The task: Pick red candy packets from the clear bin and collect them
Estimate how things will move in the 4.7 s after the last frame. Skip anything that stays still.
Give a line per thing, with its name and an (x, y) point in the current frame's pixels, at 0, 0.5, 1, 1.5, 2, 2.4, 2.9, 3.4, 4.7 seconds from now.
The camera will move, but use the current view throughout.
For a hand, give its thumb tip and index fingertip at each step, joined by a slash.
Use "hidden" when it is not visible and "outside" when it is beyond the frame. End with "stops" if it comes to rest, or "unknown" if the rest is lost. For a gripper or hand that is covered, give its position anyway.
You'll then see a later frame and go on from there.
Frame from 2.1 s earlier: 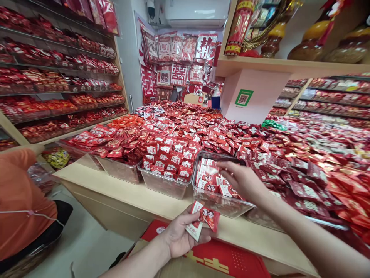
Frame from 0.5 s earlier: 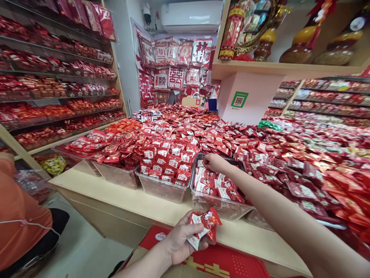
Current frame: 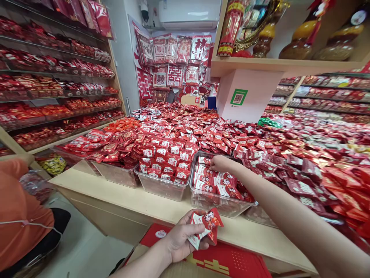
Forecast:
bunch of red and white candy packets: (205, 227) (207, 230) stops
left hand: (205, 227)/(204, 215) (206, 231)/(206, 218) (207, 234)/(206, 220) (208, 235)/(207, 221) (208, 237)/(207, 222) (207, 236)/(207, 221) (208, 235)/(207, 221) (205, 229)/(208, 219) (208, 235)/(208, 220)
right hand: (210, 169)/(212, 169) (209, 167)/(212, 164) (210, 164)/(212, 163) (203, 166)/(197, 166) (203, 166)/(201, 164) (204, 170)/(202, 170) (221, 165)/(220, 166) (215, 167)/(215, 169) unknown

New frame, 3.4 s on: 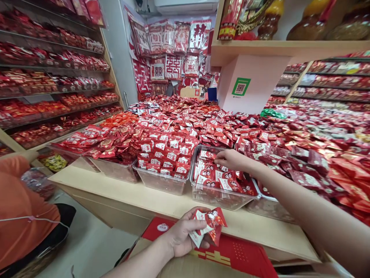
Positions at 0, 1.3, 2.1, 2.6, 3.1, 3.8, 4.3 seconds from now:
red and white candy packet: hidden hidden (225, 167) (218, 145) (205, 150) (206, 153) (203, 150)
left hand: (206, 223)/(208, 213) (209, 229)/(209, 214) (205, 227)/(211, 210) (205, 229)/(212, 212) (205, 231)/(212, 213) stops

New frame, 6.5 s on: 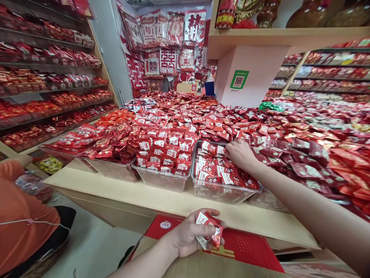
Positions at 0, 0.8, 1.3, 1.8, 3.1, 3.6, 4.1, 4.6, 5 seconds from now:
left hand: (215, 229)/(217, 215) (215, 232)/(217, 216) (215, 234)/(217, 216) (214, 236)/(216, 217) (216, 237)/(217, 218) stops
right hand: (225, 153)/(228, 150) (208, 152)/(207, 145) (205, 152)/(203, 147) (203, 150)/(204, 146) (208, 157)/(206, 160) (216, 161)/(205, 161) (214, 159)/(206, 161) (207, 166)/(209, 164) (203, 158)/(205, 156)

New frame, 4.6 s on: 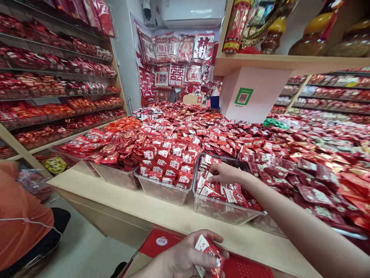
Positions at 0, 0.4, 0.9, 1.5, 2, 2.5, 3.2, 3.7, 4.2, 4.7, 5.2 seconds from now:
bunch of red and white candy packets: (209, 256) (209, 256) (209, 257) (210, 256) (209, 254) (209, 256) (208, 255) (208, 253) (208, 253) (209, 250) (206, 242)
left hand: (218, 263)/(220, 241) (217, 263)/(220, 241) (218, 265)/(220, 242) (218, 266)/(220, 242) (217, 266)/(219, 242) (217, 262)/(220, 241) (217, 263)/(219, 241) (217, 267)/(219, 243) (218, 268)/(220, 244) (216, 250)/(215, 233) (214, 240)/(212, 225)
right hand: (210, 180)/(212, 177) (206, 171)/(208, 168) (207, 174)/(204, 171) (203, 170)/(203, 171) (212, 162)/(209, 159) (226, 176)/(221, 176) (224, 165)/(225, 166) (207, 165)/(206, 161) (207, 164)/(207, 158) (221, 191)/(216, 186) (223, 256)/(214, 240)

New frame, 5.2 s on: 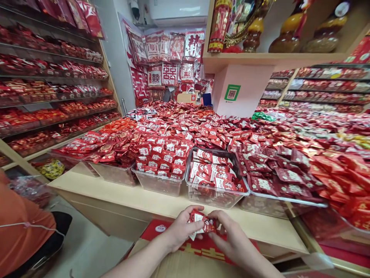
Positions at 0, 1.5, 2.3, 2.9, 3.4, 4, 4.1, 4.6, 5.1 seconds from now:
bunch of red and white candy packets: (198, 225) (199, 233) (201, 233) (200, 232) (201, 232) (200, 233) (200, 233) (193, 215) (196, 186)
red and white candy packet: (209, 225) (200, 156) (201, 155) (200, 154) (201, 155) hidden hidden hidden hidden
left hand: (205, 221)/(204, 211) (209, 242)/(207, 224) (207, 245)/(207, 226) (208, 244)/(208, 225) (210, 243)/(208, 226) (209, 246)/(207, 227) (209, 246)/(207, 227) (201, 221)/(203, 191) (195, 201)/(200, 183)
right hand: (213, 234)/(206, 222) (200, 172)/(202, 166) (199, 171)/(198, 164) (200, 170)/(199, 163) (199, 168)/(199, 167) (199, 169)/(195, 166) (199, 168)/(194, 164) (196, 169)/(196, 169) (197, 173)/(197, 168)

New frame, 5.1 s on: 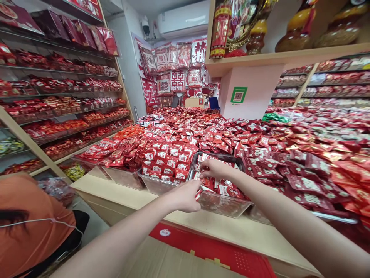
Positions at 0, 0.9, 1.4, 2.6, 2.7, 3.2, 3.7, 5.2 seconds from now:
bunch of red and white candy packets: (198, 191) hidden hidden (180, 247) (180, 246) (180, 247) (179, 245) (186, 246)
red and white candy packet: hidden hidden hidden hidden hidden (215, 179) (208, 192) (198, 247)
left hand: (197, 207)/(203, 188) (192, 205)/(205, 193) (193, 206)/(208, 186) (187, 255)/(191, 233) (186, 256)/(191, 233) (186, 255)/(191, 233) (185, 249)/(189, 221) (191, 242)/(191, 236)
right hand: (201, 177)/(201, 172) (202, 178)/(199, 176) (208, 184)/(206, 185) (216, 186)/(218, 190) (216, 184)/(218, 189) (216, 180)/(214, 182) (213, 185)/(210, 186) (219, 188)/(215, 188)

